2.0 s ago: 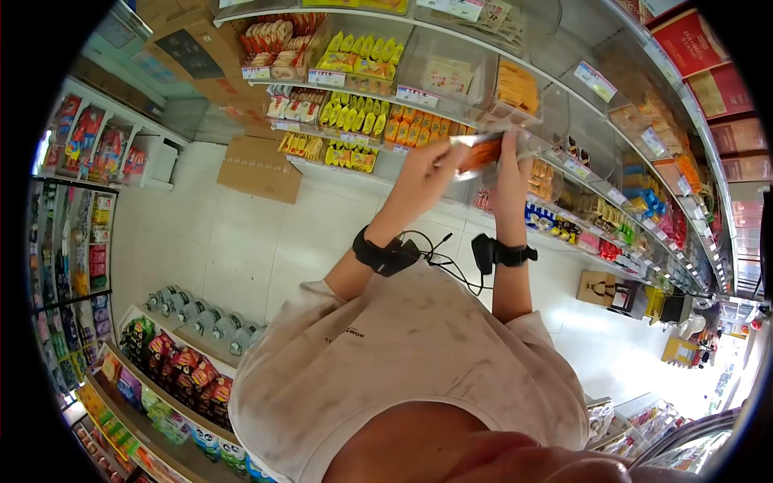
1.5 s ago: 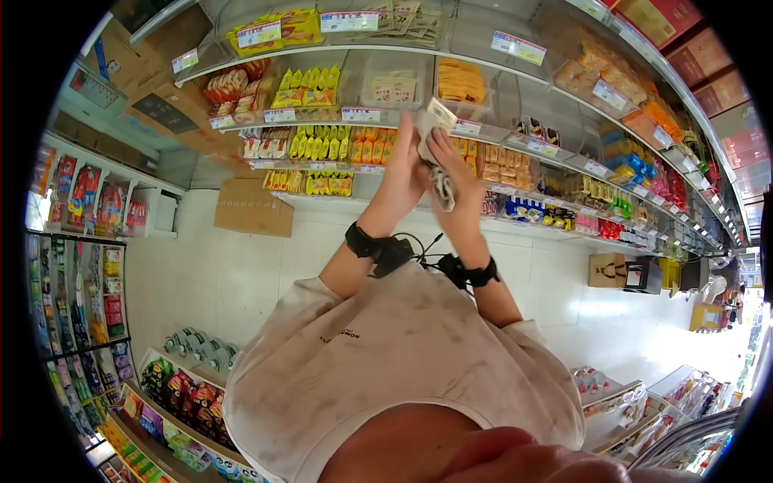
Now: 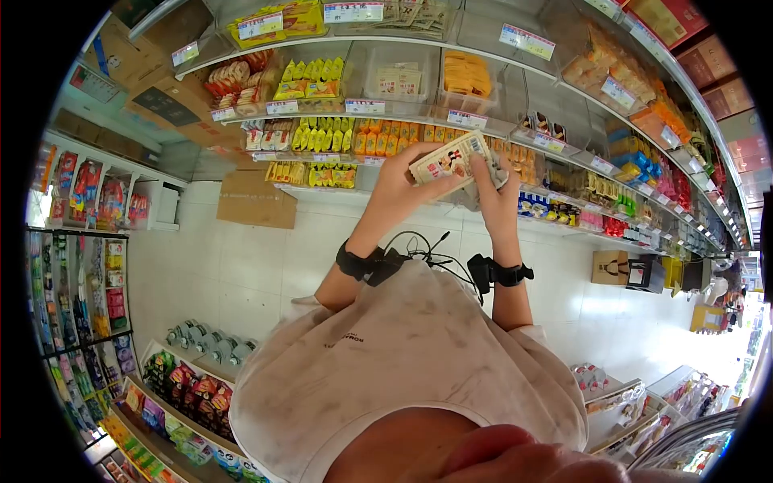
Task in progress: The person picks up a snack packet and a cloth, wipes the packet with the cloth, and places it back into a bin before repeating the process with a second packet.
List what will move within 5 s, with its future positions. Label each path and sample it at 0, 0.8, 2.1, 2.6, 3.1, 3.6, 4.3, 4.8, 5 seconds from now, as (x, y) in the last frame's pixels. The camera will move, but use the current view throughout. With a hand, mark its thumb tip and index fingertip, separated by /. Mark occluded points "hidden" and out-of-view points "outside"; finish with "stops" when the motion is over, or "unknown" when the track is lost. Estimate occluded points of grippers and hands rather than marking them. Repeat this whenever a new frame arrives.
grey cloth: (493, 176) (390, 170) (395, 100) (471, 91) (518, 66) (410, 8) (421, 8) (432, 48) (387, 45)
cream snack packet: (449, 163) (365, 166) (370, 126) (442, 78) (432, 71) (417, 30) outside (421, 6) (421, 6)
left hand: (450, 174)/(443, 149) (340, 170)/(340, 155) (361, 125)/(360, 107) (436, 90)/(455, 64) (432, 75)/(434, 64) (403, 39)/(406, 31) outside (411, 35)/(419, 24) (363, 21)/(371, 27)
right hand: (474, 158)/(469, 160) (376, 154)/(377, 152) (392, 96)/(390, 100) (472, 77)/(465, 76) (512, 63)/(512, 59) (426, 37)/(426, 6) (415, 1)/outside (456, 25)/(438, 35) (429, 37)/(413, 42)

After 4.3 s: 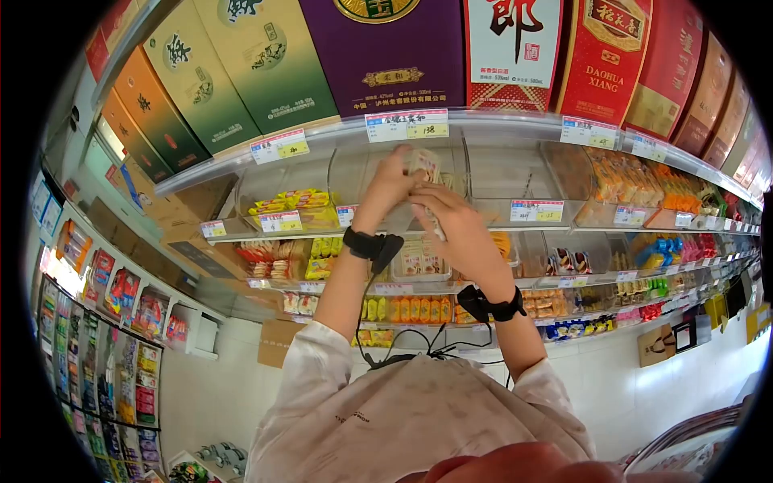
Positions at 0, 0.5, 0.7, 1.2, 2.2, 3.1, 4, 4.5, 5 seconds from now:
grey cloth: (429, 221) (446, 268) (403, 268) (351, 282) (453, 330) (453, 325) (419, 292) (434, 240) (419, 250)
cream snack packet: (422, 169) (429, 186) (429, 186) (429, 186) hidden hidden hidden hidden hidden
left hand: (420, 168)/(417, 159) (424, 259)/(430, 241) (376, 247)/(385, 246) (312, 272)/(320, 266) (444, 309)/(460, 303) (443, 331)/(440, 327) (322, 417)/(308, 407) (419, 329)/(424, 310) (425, 300)/(422, 274)
right hand: (421, 214)/(416, 200) (465, 234)/(450, 245) (442, 252)/(427, 257) (399, 288)/(403, 292) (447, 378)/(433, 369) (462, 328)/(458, 318) (424, 289)/(431, 276) (424, 241)/(429, 238) (416, 257)/(415, 251)

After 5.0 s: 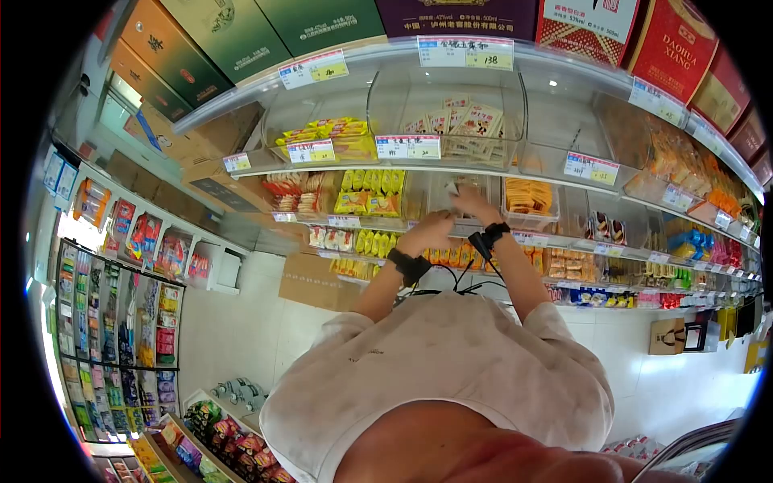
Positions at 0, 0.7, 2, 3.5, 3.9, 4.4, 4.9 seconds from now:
grey cloth: (457, 191) (453, 189) (424, 234) (612, 297) (618, 283) (604, 276) (524, 269)
cream snack packet: hidden hidden hidden (603, 268) (622, 256) (577, 312) (477, 276)
left hand: (460, 245)/(459, 216) (458, 246)/(455, 217) (412, 261)/(418, 241) (580, 282)/(569, 244) (608, 289)/(603, 264) (595, 332)/(597, 303) (483, 280)/(482, 270)
right hand: (453, 198)/(452, 191) (454, 203)/(449, 190) (411, 228)/(419, 210) (605, 291)/(621, 272) (608, 307)/(626, 265) (600, 280)/(593, 270) (504, 274)/(512, 267)

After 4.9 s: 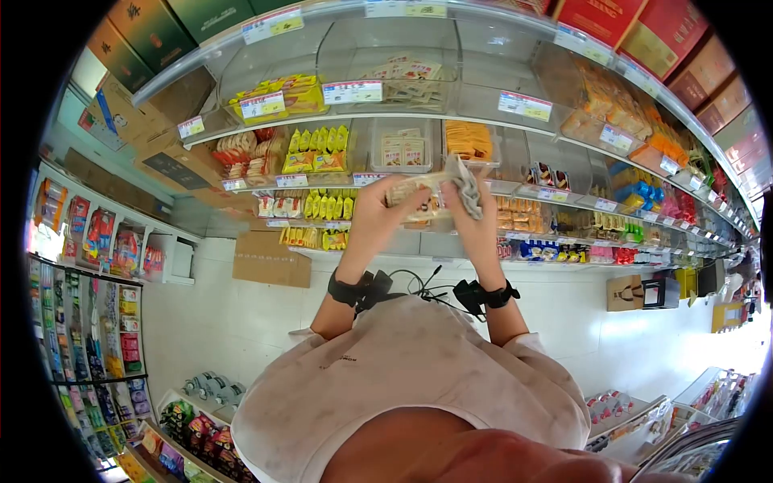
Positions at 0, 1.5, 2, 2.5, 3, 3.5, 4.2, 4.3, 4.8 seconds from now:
grey cloth: (465, 187) (461, 217) (549, 217) (533, 248) (470, 226) (484, 201) (543, 233) (531, 232) (492, 210)
cream snack packet: (420, 196) (438, 196) (512, 228) (504, 255) (433, 232) (438, 209) (506, 231) (493, 219) (456, 200)
left hand: (426, 196)/(424, 189) (412, 163)/(453, 174) (522, 206)/(537, 205) (540, 257)/(535, 250) (442, 234)/(443, 229) (426, 213)/(430, 202) (503, 228)/(509, 202) (491, 214)/(494, 186) (438, 215)/(436, 210)
right hand: (446, 192)/(454, 187) (462, 222)/(460, 189) (522, 245)/(539, 208) (534, 233)/(531, 240) (462, 210)/(466, 207) (478, 196)/(476, 191) (530, 222)/(523, 215) (519, 226)/(513, 221) (474, 204)/(471, 200)

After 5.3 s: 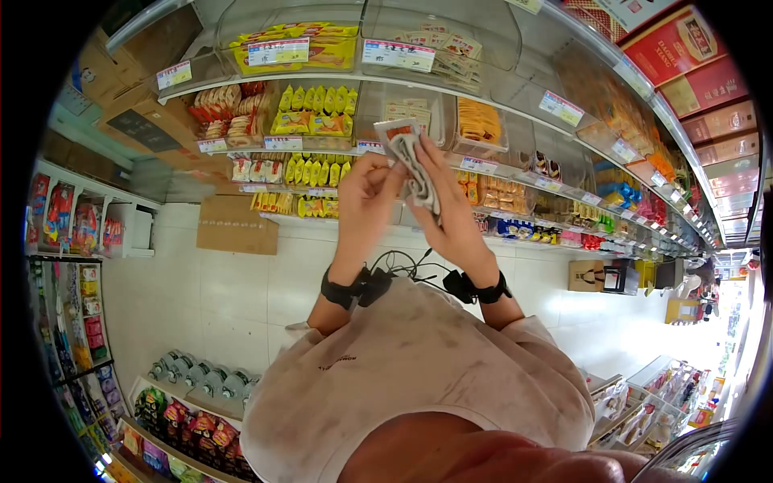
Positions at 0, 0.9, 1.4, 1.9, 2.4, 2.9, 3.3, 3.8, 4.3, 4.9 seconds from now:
grey cloth: (415, 171) (530, 118) (459, 56) (527, 121) (435, 116) (409, 118) (422, 114) (473, 122) (371, 147) (415, 144)
cream snack packet: (396, 133) (442, 83) (450, 26) (438, 39) (438, 39) (438, 39) (438, 39) (438, 39) hidden hidden
cream snack packet: hidden hidden hidden hidden hidden hidden hidden (408, 136) (365, 160) hidden
left hand: (406, 168)/(404, 171) (454, 85)/(449, 55) (466, 25)/(456, 8) (459, 61)/(455, 62) (419, 168)/(406, 133) (419, 173)/(407, 133) (416, 154)/(401, 123) (414, 145)/(414, 121) (377, 172)/(369, 132) (415, 164)/(416, 137)
right hand: (414, 204)/(417, 152) (520, 134)/(537, 109) (479, 77)/(477, 41) (520, 126)/(523, 96) (428, 119)/(433, 112) (404, 124)/(406, 119) (429, 118)/(424, 99) (462, 136)/(472, 107) (369, 148)/(374, 115) (418, 159)/(420, 128)

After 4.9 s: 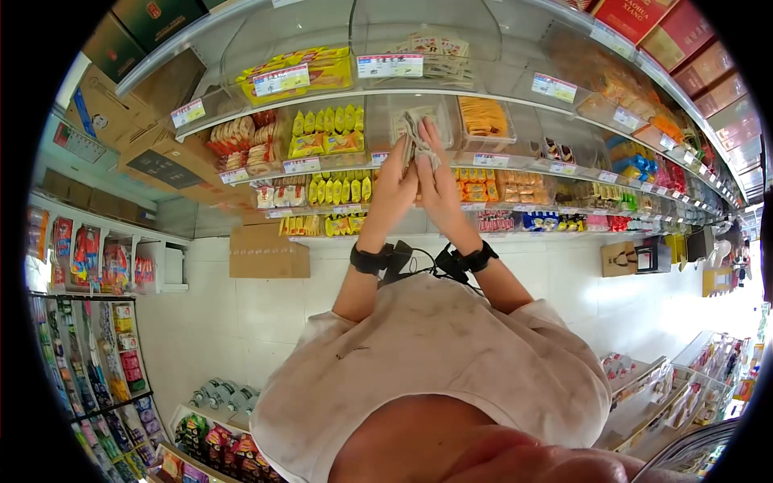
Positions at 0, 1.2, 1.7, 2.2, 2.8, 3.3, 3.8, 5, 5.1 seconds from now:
grey cloth: (418, 142) (584, 166) (556, 155) (573, 174) (576, 154) (592, 169) (583, 194) (453, 182) (456, 188)
cream snack packet: hidden (555, 157) (550, 158) (545, 158) (574, 171) (585, 196) (564, 201) hidden hidden
left hand: (422, 162)/(419, 138) (551, 166)/(543, 148) (543, 162)/(536, 143) (534, 158)/(522, 127) (588, 192)/(573, 158) (608, 202)/(600, 177) (567, 204)/(561, 198) (454, 176)/(459, 203) (448, 174)/(453, 186)
right hand: (423, 156)/(420, 128) (588, 157)/(581, 154) (558, 168)/(566, 140) (563, 179)/(564, 170) (575, 167)/(570, 142) (597, 173)/(591, 153) (582, 187)/(574, 177) (446, 203)/(467, 162) (448, 199)/(469, 162)

